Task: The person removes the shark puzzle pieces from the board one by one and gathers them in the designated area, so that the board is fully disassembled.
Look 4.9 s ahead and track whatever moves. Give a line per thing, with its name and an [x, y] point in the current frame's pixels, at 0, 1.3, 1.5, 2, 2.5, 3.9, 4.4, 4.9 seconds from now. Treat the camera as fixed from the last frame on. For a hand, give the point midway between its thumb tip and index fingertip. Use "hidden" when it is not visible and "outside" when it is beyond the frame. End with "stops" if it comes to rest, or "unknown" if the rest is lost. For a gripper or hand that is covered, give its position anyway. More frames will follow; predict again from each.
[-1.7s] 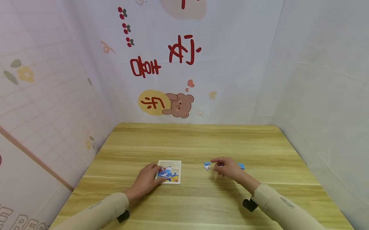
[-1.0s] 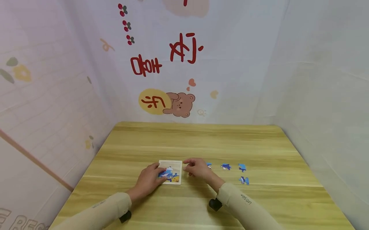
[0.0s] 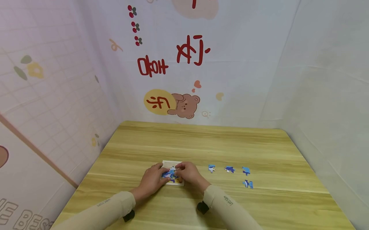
light blue and white puzzle piece: [173, 171] [180, 172] [184, 172] [198, 174] [215, 176] [231, 180] stops
right hand: [174, 173] [181, 172] [186, 173] [201, 175] [218, 178] [231, 181] [216, 179] [194, 175]

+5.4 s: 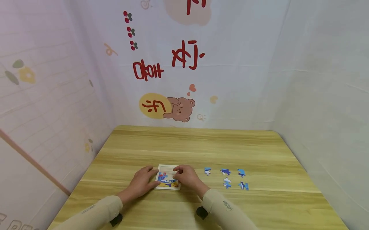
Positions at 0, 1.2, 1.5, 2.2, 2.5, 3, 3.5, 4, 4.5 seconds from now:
blue and red puzzle piece: [163, 176] [162, 175] [162, 176] [165, 174] [171, 173] [187, 174] [203, 179] [209, 181] [210, 180]
right hand: [173, 177] [164, 178] [164, 177] [167, 174] [173, 174] [190, 175] [204, 180] [212, 182] [212, 181]

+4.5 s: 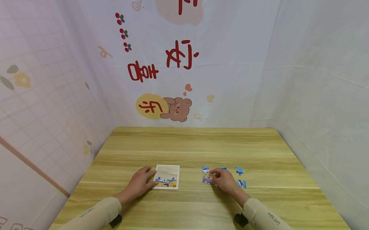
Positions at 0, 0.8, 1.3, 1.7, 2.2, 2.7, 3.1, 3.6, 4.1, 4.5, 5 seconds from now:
right hand: [210, 180] [190, 181] [177, 182] [173, 182] [172, 184] [171, 184] [172, 184] stops

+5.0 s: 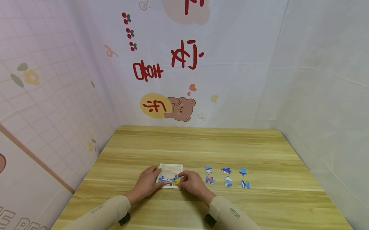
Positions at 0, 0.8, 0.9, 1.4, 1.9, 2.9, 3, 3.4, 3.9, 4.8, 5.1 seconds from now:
yellow corner puzzle piece with orange marks: [176, 181] [177, 182] [177, 181] [191, 185] [215, 190] [249, 195] stops
right hand: [177, 184] [178, 185] [178, 184] [192, 189] [217, 194] [252, 198] [252, 198] [251, 199] [249, 194] [182, 185] [173, 183]

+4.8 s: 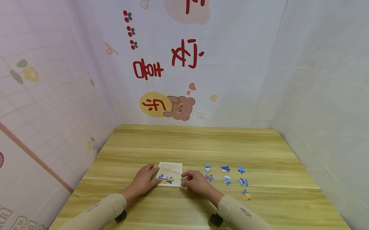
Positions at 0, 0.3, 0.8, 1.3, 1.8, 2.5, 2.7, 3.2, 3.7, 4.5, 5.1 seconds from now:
dark blue and yellow edge puzzle piece: [169, 181] [169, 181] [169, 181] [168, 179] [168, 179] [181, 183] [187, 184] [206, 187] [223, 189] [230, 191] [230, 191]
right hand: [181, 183] [172, 182] [170, 183] [169, 182] [170, 181] [183, 184] [189, 185] [209, 188] [226, 191] [234, 192] [217, 188]

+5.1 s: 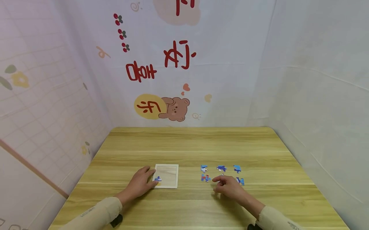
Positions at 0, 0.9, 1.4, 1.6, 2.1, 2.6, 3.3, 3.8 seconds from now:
blue, white and yellow corner puzzle piece: [158, 181] [158, 181] [158, 181] [158, 181] [157, 180] [158, 180] [173, 180] [186, 182]
right hand: [213, 188] [170, 181] [160, 183] [159, 185] [158, 184] [159, 183] [173, 182] [187, 185]

